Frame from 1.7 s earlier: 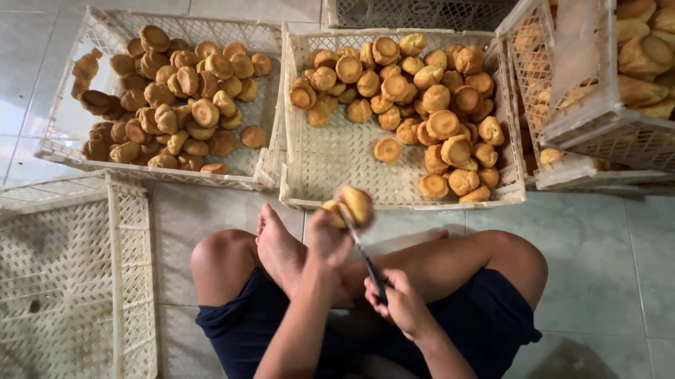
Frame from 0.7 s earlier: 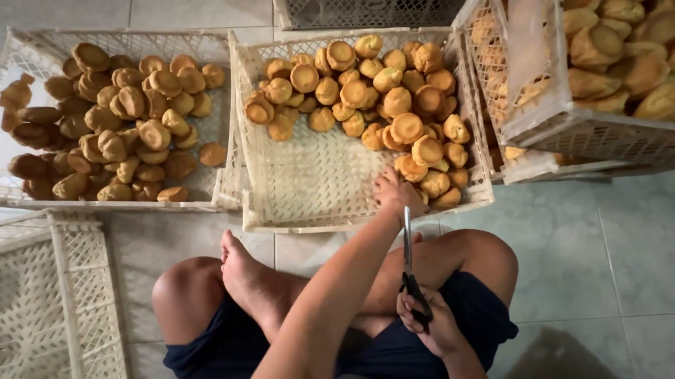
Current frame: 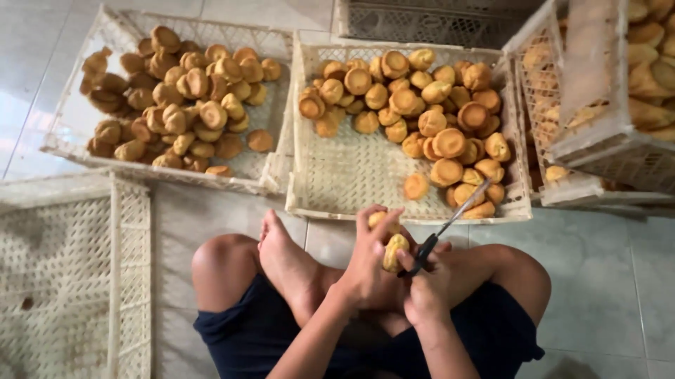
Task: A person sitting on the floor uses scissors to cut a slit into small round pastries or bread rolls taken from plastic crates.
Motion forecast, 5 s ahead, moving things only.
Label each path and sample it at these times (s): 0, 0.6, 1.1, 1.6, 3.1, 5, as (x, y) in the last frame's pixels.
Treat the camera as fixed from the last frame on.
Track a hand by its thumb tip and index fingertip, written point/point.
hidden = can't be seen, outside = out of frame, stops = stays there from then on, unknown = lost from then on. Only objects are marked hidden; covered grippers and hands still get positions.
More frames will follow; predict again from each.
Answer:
black-handled scissors: (435, 239) (467, 244) (428, 237) (426, 293) (391, 296) (390, 293)
round golden pastry: (380, 221) (379, 244) (382, 240) (357, 246) (350, 242) (272, 178)
round golden pastry: (395, 253) (417, 253) (399, 233) (371, 235) (362, 229) (288, 167)
left hand: (381, 242)/(394, 209) (383, 235)/(390, 229) (385, 239)/(383, 211) (354, 218)/(360, 210) (346, 218)/(361, 219) (235, 189)/(258, 177)
right hand: (407, 253)/(406, 243) (424, 249)/(427, 244) (403, 252)/(404, 248) (413, 293)/(407, 301) (395, 318)/(399, 334) (401, 318)/(398, 326)

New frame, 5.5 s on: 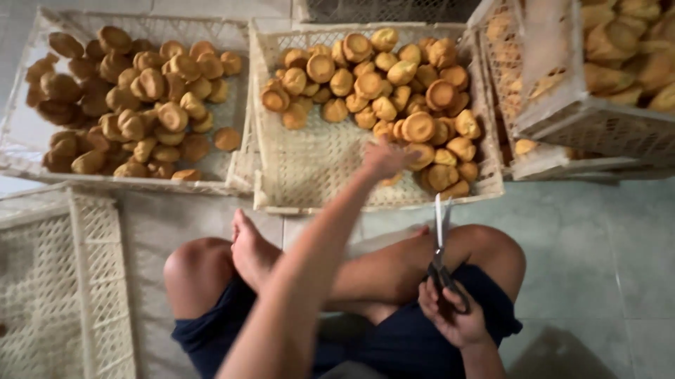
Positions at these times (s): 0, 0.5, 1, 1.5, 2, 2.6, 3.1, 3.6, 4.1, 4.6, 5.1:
black-handled scissors: (439, 263) (429, 264) (393, 226) (376, 229) (363, 295) (360, 290) (358, 268) (362, 279) (360, 287) (350, 288) (336, 263)
round golden pastry: (419, 156) (392, 185) (354, 227) (346, 233) (309, 219) (313, 222) (331, 230) (332, 233) (307, 196) (297, 193) (308, 202)
round golden pastry: (418, 127) (403, 137) (351, 244) (340, 249) (306, 231) (312, 234) (328, 247) (324, 251) (308, 213) (303, 209) (314, 217)
left hand: (416, 150)/(379, 144) (409, 153)/(410, 127) (352, 240)/(355, 210) (340, 229)/(352, 210) (294, 208)/(302, 199) (301, 210)/(310, 204) (323, 218)/(335, 215) (329, 224)/(338, 213) (298, 189)/(306, 176) (289, 189)/(295, 180) (303, 196)/(305, 183)
right hand: (446, 291)/(437, 296) (433, 291)/(426, 299) (348, 246)/(365, 217) (345, 226)/(359, 222) (366, 320)/(366, 326) (367, 312)/(372, 324) (362, 294)/(366, 305) (372, 306)/(374, 314) (370, 311)/(370, 324) (363, 313)/(368, 324) (340, 286)/(342, 299)

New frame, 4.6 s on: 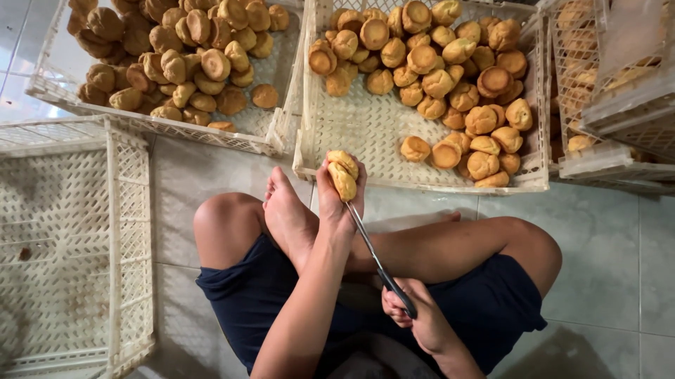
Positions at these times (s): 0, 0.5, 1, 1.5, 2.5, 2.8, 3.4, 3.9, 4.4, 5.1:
black-handled scissors: (380, 267) (371, 240) (371, 238) (408, 252) (441, 212) (431, 222) (400, 269) (393, 285) (387, 266) (385, 256)
round golden pastry: (344, 163) (361, 173) (369, 176) (176, 38) hidden hidden hidden hidden hidden hidden
round golden pastry: (342, 182) (357, 191) (361, 194) (165, 56) hidden hidden hidden hidden hidden hidden
round golden pastry: (415, 148) (415, 148) (415, 148) (415, 148) (389, 231) (401, 225) (373, 213) (360, 210) (371, 216) (380, 219)
round golden pastry: (446, 155) (446, 155) (446, 155) (446, 155) (411, 227) (379, 231) (358, 225) (346, 222) (359, 230) (364, 231)
left hand: (326, 160)/(332, 152) (344, 169)/(345, 156) (354, 183)/(355, 156) (194, 64)/(203, 24) (409, 261)/(394, 206) (372, 230)/(380, 216) (351, 201)/(362, 189) (337, 199)/(351, 195) (354, 205)/(362, 199) (359, 208)/(369, 196)
right hand: (392, 293)/(396, 305) (374, 264)/(374, 277) (371, 260)/(366, 267) (417, 276)/(422, 285) (415, 231)/(416, 225) (404, 243)/(408, 234) (414, 294)/(404, 307) (404, 311)/(412, 323) (395, 291)/(406, 301) (391, 279)/(393, 294)

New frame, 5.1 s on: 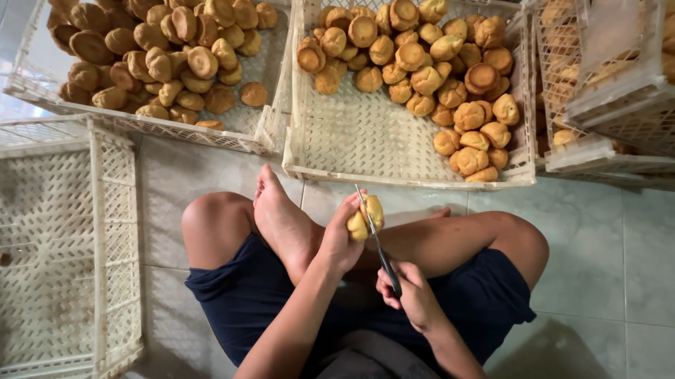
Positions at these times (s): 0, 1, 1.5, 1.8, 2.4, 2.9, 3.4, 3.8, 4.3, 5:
black-handled scissors: (380, 251) (375, 263) (365, 244) (368, 239) (450, 247) (445, 247) (464, 210) (448, 212) (445, 218) (403, 272)
round golden pastry: (373, 213) (347, 195) (358, 203) (361, 192) hidden hidden hidden hidden hidden hidden
round golden pastry: (358, 224) (335, 207) (342, 214) (336, 201) hidden hidden hidden hidden hidden hidden
round golden pastry: (400, 92) (400, 92) (400, 92) (400, 92) hidden hidden (408, 153) (367, 227) (384, 227) (365, 198)
round golden pastry: (421, 104) (421, 104) (421, 104) (421, 104) (421, 104) (412, 90) (428, 162) (409, 216) (373, 238) (354, 210)
round golden pastry: hidden hidden hidden hidden hidden hidden (419, 135) (413, 153) stops
left hand: (353, 203)/(363, 191) (331, 186)/(343, 181) (334, 194)/(347, 184) (338, 193)/(335, 176) (421, 109)/(415, 83) (421, 103)/(418, 87) (438, 177)/(428, 156) (370, 201)/(374, 203) (364, 206)/(386, 204) (345, 189)/(353, 183)
right hand: (386, 273)/(387, 288) (382, 286)/(393, 295) (372, 270)/(371, 280) (378, 272)/(383, 282) (450, 272)/(445, 278) (446, 270)/(443, 281) (441, 215)/(451, 203) (421, 209)/(430, 217) (409, 231)/(414, 223) (412, 290)/(406, 302)

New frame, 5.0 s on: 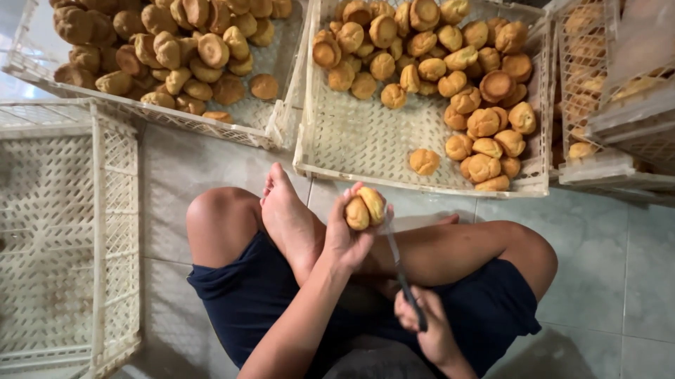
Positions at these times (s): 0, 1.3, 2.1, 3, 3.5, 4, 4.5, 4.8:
black-handled scissors: (403, 278) (392, 262) (392, 277) (379, 258) (372, 244) (384, 267) (445, 246) (433, 252)
round golden pastry: (371, 204) (372, 207) (356, 184) (357, 185) (368, 195) (312, 146) hidden hidden
round golden pastry: (358, 214) (361, 219) (345, 200) (345, 199) (351, 206) (294, 159) hidden hidden
round golden pastry: (424, 161) (424, 161) (424, 161) (424, 161) (424, 161) (424, 161) (417, 146) (414, 162)
round golden pastry: (392, 96) (392, 96) (392, 96) (392, 96) (392, 96) (392, 96) (392, 96) (402, 132)
left hand: (349, 192)/(357, 185) (354, 198)/(363, 189) (339, 182)/(345, 167) (337, 178)/(344, 166) (341, 187)/(354, 174) (273, 150)/(269, 133) (416, 169)/(427, 149) (402, 82)/(408, 61)
right hand: (412, 297)/(405, 308) (395, 284)/(398, 291) (398, 306)/(401, 311) (393, 275)/(397, 296) (375, 275)/(373, 284) (396, 293)/(399, 301) (442, 274)/(437, 278) (436, 273)/(435, 285)

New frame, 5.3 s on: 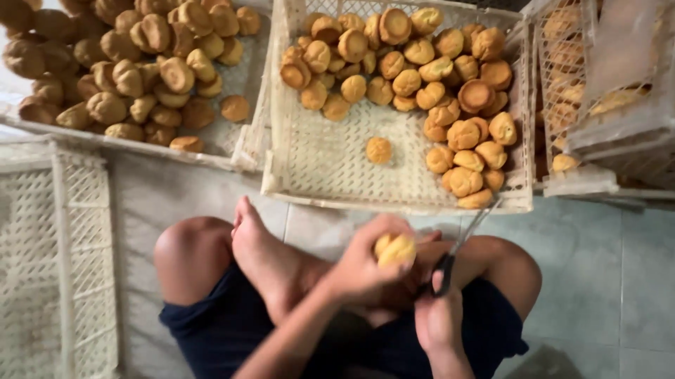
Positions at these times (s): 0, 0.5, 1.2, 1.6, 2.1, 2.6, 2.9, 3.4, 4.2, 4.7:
black-handled scissors: (450, 256) (404, 283) (380, 328) (382, 327) (364, 296) (378, 324) (376, 323) (374, 321) (353, 290) (357, 298)
round golden pastry: (388, 246) (360, 282) (337, 265) (342, 264) (347, 270) (339, 255) (336, 253) (335, 250) (337, 249) (342, 253)
round golden pastry: (400, 253) (353, 290) (329, 257) (332, 257) (338, 264) (331, 250) (328, 249) (327, 248) stops
left hand: (406, 263)/(408, 236) (346, 257)/(361, 245) (317, 236)/(335, 222) (322, 236)/(338, 222) (330, 240)/(347, 228) (319, 227)/(337, 216) (319, 227)/(332, 215) (320, 227)/(331, 214) (321, 228)/(334, 212) (317, 238)/(337, 208)
right hand: (435, 276)/(427, 275) (375, 301)/(378, 278) (385, 354)/(390, 369) (388, 355)/(393, 367) (371, 320)/(373, 329) (383, 354)/(388, 365) (387, 357)/(393, 367) (384, 347)/(391, 357) (354, 313)/(362, 326) (367, 329)/(373, 339)

